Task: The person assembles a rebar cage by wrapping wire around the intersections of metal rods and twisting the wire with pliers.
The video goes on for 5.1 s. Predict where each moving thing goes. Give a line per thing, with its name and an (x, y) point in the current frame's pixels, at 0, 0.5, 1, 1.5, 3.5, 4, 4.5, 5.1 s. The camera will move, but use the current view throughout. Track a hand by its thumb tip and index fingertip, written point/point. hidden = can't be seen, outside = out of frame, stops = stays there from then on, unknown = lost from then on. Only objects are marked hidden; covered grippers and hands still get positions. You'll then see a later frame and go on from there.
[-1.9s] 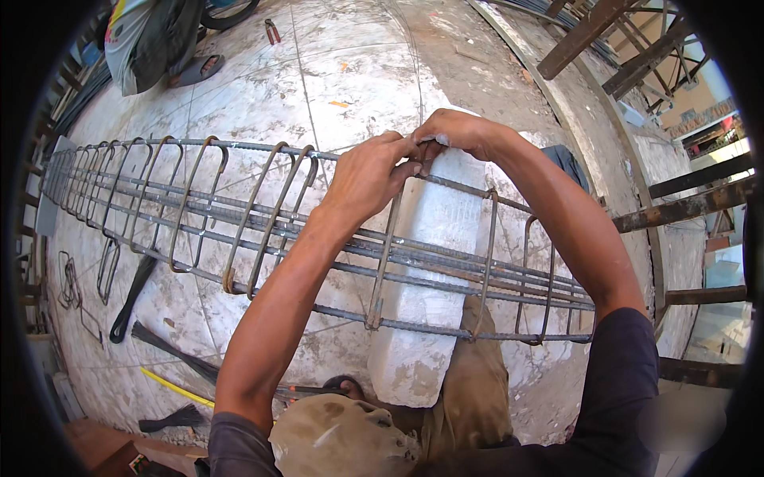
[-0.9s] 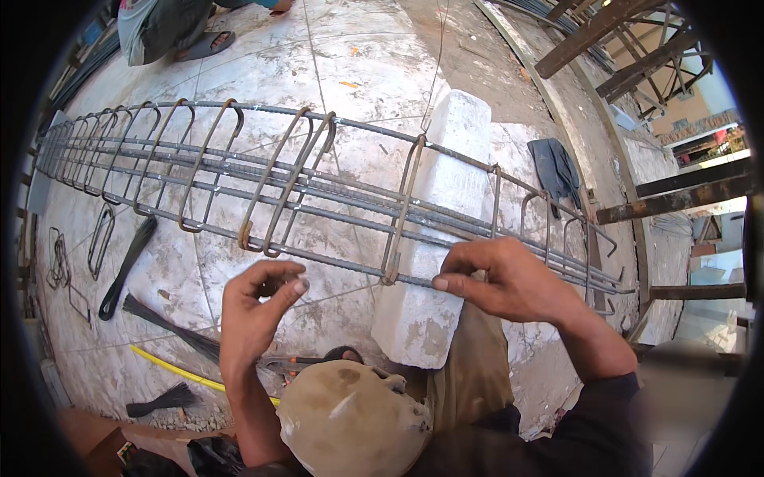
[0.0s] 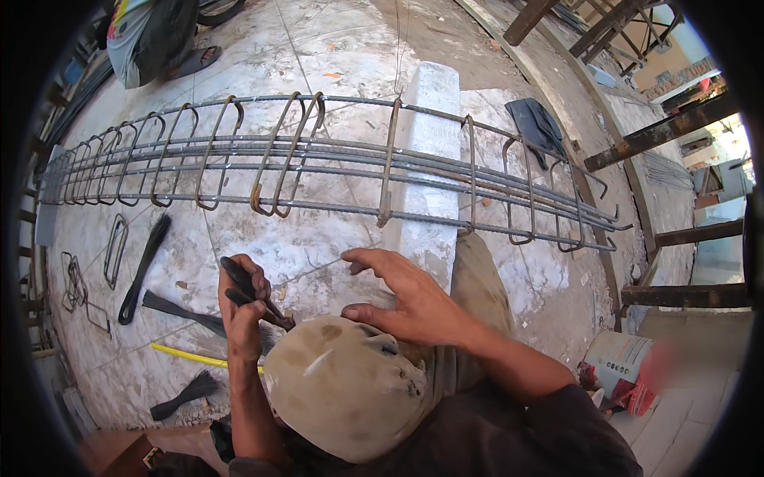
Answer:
black-handled pliers: (259, 299) (463, 96) (452, 70) (434, 57) (392, 57) stops
thin tie wire: (399, 69) (399, 69) (399, 69) (399, 69) (395, 95) (396, 89) (396, 96) (396, 99)
left hand: (262, 302)/(252, 268) (371, 76)/(346, 44) (396, 108)/(388, 103) (396, 107)/(389, 103) (401, 13)/outside outside outside/(403, 8) outside/(405, 13)
right hand: (352, 310)/(350, 259) (450, 61)/(424, 64) (462, 43)/(457, 45) (448, 35)/(437, 34) (375, 41)/(376, 52) stops

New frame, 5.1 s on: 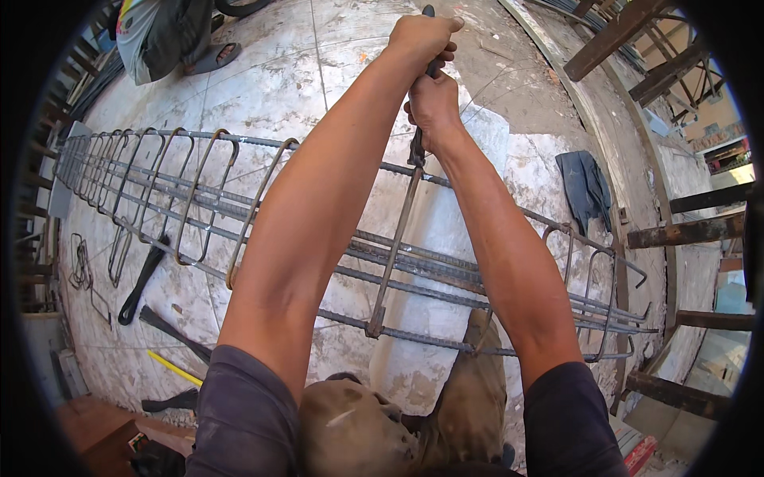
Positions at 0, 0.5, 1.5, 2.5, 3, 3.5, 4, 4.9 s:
black-handled pliers: (424, 93) (403, 88) (424, 94) (426, 94) (425, 89) (410, 89) (428, 90) (463, 104)
thin tie wire: (419, 168) (422, 166) (439, 159) (430, 158) (428, 162) (474, 148) (488, 161) hidden
left hand: (459, 15)/(450, 32) outside/(444, 17) (449, 29)/(426, 10) (442, 41)/(405, 24) (450, 29)/(436, 3) (449, 1)/(438, 28) (467, 7)/(459, 30) (250, 192)/(259, 179)
right hand: (403, 71)/(405, 81) (383, 87)/(393, 90) (400, 78)/(407, 86) (402, 76)/(402, 87) (400, 76)/(405, 88) (392, 69)/(413, 83) (402, 67)/(420, 87) (460, 82)/(461, 94)

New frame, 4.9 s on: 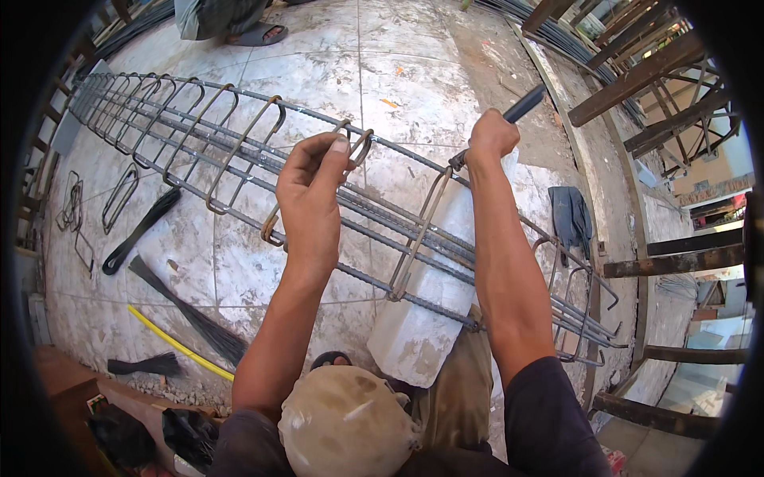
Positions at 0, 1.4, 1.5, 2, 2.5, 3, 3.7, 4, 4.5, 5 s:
black-handled pliers: (495, 126) (514, 148) (508, 171) (478, 186) (490, 211) stops
rectangular steel stirrup: (344, 176) (344, 176) (344, 176) (344, 176) (352, 190) (353, 191) (347, 194) (328, 207) stops
thin tie wire: hidden hidden hidden hidden (427, 282) (422, 288) (425, 289) (385, 301) (292, 323) (311, 331)
left hand: (342, 142)/(343, 137) (174, 247)/(183, 248) (133, 268)/(139, 267) (305, 258)/(293, 246) (313, 263)/(309, 251) (311, 264)/(308, 251) (315, 263)/(312, 252) (294, 275)/(283, 256) (278, 328)/(289, 323) (288, 347)/(297, 338)
right hand: (490, 110)/(487, 120) (506, 98)/(495, 94) (496, 131)/(494, 130) (471, 192)/(495, 164) (382, 134)/(380, 125) (390, 130)/(387, 126) (388, 128)/(384, 125) (404, 113)/(407, 94) (308, 336)/(279, 314) (338, 333)/(329, 329)

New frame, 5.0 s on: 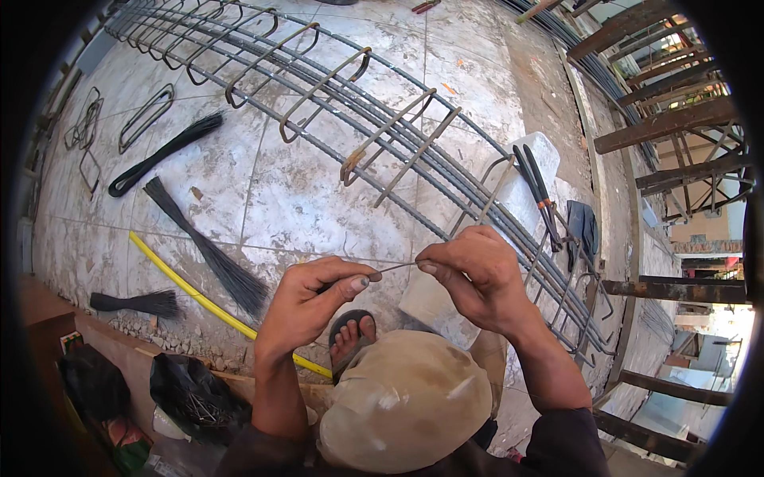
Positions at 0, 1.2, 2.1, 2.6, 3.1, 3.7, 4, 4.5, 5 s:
thin tie wire: (398, 266) (377, 197) (397, 181) (398, 177) (398, 206) (396, 213) (398, 206) (402, 193) (395, 202)
left hand: (362, 282)/(370, 274) (361, 205)/(364, 195) (385, 197)/(388, 190) (388, 197)/(390, 187) (384, 198)/(388, 188) (393, 202)/(386, 189) (394, 203)/(392, 192) (393, 203)/(391, 192) (386, 205)/(378, 193)
right hand: (430, 270)/(426, 262) (392, 190)/(399, 175) (408, 165)/(414, 161) (416, 163)/(422, 162) (405, 233)/(403, 223) (414, 243)/(411, 214) (404, 219)/(413, 207) (412, 198)/(418, 197) (403, 200)/(401, 202)

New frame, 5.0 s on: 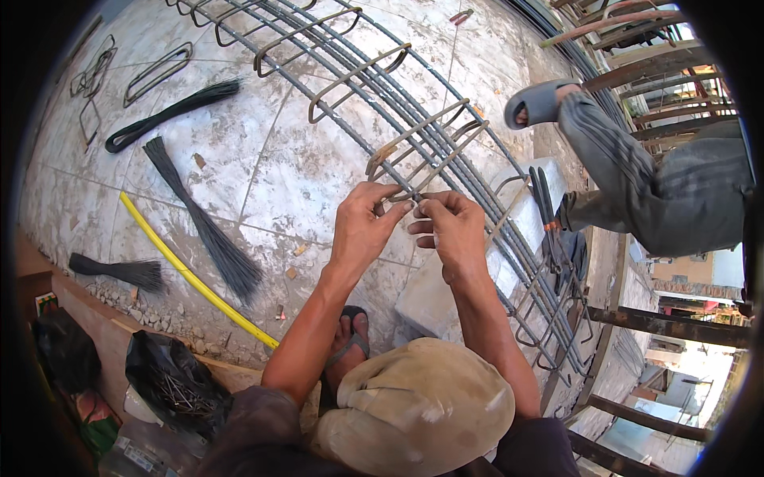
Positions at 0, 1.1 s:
left hand: (404, 204)/(397, 191) (382, 203)/(395, 212)

